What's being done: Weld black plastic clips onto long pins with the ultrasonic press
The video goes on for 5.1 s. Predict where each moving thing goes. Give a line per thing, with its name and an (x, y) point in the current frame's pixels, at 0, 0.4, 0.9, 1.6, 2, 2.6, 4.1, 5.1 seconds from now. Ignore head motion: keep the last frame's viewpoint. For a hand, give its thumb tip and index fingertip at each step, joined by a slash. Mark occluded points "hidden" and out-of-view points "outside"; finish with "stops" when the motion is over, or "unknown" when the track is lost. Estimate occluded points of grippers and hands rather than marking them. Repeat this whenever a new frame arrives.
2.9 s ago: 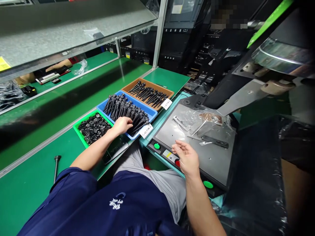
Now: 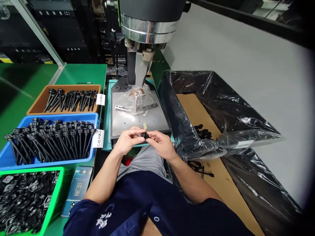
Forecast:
long black plastic pin: (147, 137) (148, 136) (149, 136) (153, 138) (153, 141) (153, 135) (145, 101) (141, 97)
small black plastic clip: (143, 135) (145, 134) (147, 133) (148, 128) hidden hidden hidden hidden
left hand: (145, 140)/(146, 131) (146, 138)/(147, 130) (148, 138)/(149, 131) (152, 134)/(150, 122) (142, 122)/(140, 120) (140, 107)/(134, 102) (144, 102)/(132, 95) (143, 102)/(129, 97)
right hand: (147, 140)/(145, 134) (148, 139)/(147, 134) (148, 139)/(147, 134) (148, 132)/(149, 123) (153, 130)/(153, 125) (150, 125)/(151, 122) (143, 98)/(143, 93) (137, 92)/(137, 91)

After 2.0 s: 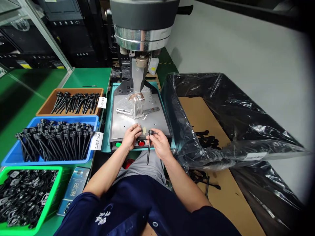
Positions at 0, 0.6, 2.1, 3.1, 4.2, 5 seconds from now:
long black plastic pin: (149, 146) (150, 141) (143, 105) (139, 101) (137, 103) (137, 103)
left hand: (140, 127)/(139, 124) (137, 112)/(132, 106) (141, 107)/(130, 100) (140, 107)/(128, 101) (141, 109)/(127, 103) (138, 109)/(133, 106)
right hand: (150, 136)/(151, 130) (148, 130)/(149, 127) (141, 103)/(141, 97) (136, 97)/(136, 96) (147, 101)/(148, 96) (158, 99)/(155, 102)

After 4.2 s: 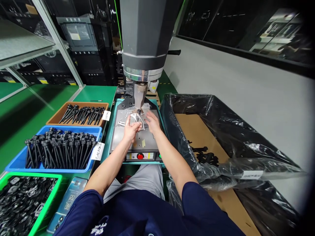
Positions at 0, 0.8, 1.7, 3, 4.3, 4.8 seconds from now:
left hand: (141, 123)/(129, 116) (139, 123)/(135, 119) (142, 120)/(141, 111) (121, 138)/(118, 131) (116, 156)/(112, 147) (137, 149)/(137, 145)
right hand: (147, 116)/(148, 112) (157, 115)/(154, 117) (150, 113)/(153, 111) (164, 140)/(167, 135) (162, 156)/(169, 146) (162, 156)/(169, 146)

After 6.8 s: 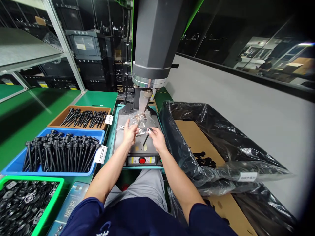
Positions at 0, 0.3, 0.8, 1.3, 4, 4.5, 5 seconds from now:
long black plastic pin: (147, 137) (152, 152) (145, 144) (136, 146) hidden hidden hidden
small black plastic clip: hidden hidden hidden hidden (40, 188) (119, 170) (137, 154)
left hand: (138, 125)/(129, 119) (136, 129)/(134, 128) (147, 153)/(145, 150) (138, 156)/(138, 153) (40, 184)/(38, 186) (119, 171)/(118, 169) (138, 154)/(135, 154)
right hand: (149, 131)/(149, 129) (151, 143)/(151, 139) (145, 141)/(145, 136) (133, 147)/(135, 146) unknown

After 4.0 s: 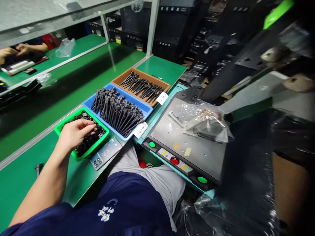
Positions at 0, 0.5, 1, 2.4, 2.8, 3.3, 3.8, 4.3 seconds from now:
long black plastic pin: hidden hidden outside (191, 166) (189, 166) (187, 166) (191, 176) (199, 173)
small black plastic clip: (95, 127) (152, 155) (179, 153) (193, 163) (190, 161) (190, 162) (195, 160) hidden
clear plastic film: (204, 121) (204, 121) (204, 121) (204, 121) (204, 121) (204, 121) (204, 121) (209, 115)
left hand: (96, 125)/(95, 125) (152, 157)/(151, 153) (180, 155)/(175, 151) (192, 164)/(193, 160) (188, 161)/(189, 158) (187, 161)/(188, 159) (193, 162)/(196, 159) (197, 132)/(186, 118)

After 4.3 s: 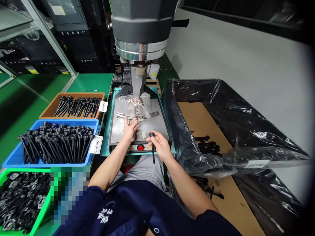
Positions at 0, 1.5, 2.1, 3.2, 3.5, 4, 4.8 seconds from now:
long black plastic pin: (153, 147) (139, 107) (137, 106) (135, 109) stops
clear plastic film: (134, 106) (128, 103) (126, 105) (129, 108) (130, 108) (134, 107) (137, 106)
left hand: (137, 121)/(128, 115) (126, 104)/(119, 100) (123, 105)/(117, 100) (125, 108)/(118, 103) (124, 108)/(120, 106) (119, 117)/(125, 122) (116, 149)/(109, 142)
right hand: (152, 137)/(151, 131) (137, 103)/(137, 99) (136, 102)/(136, 99) (146, 104)/(148, 106) (146, 104)/(148, 106) (146, 104)/(149, 106) (164, 146)/(171, 138)

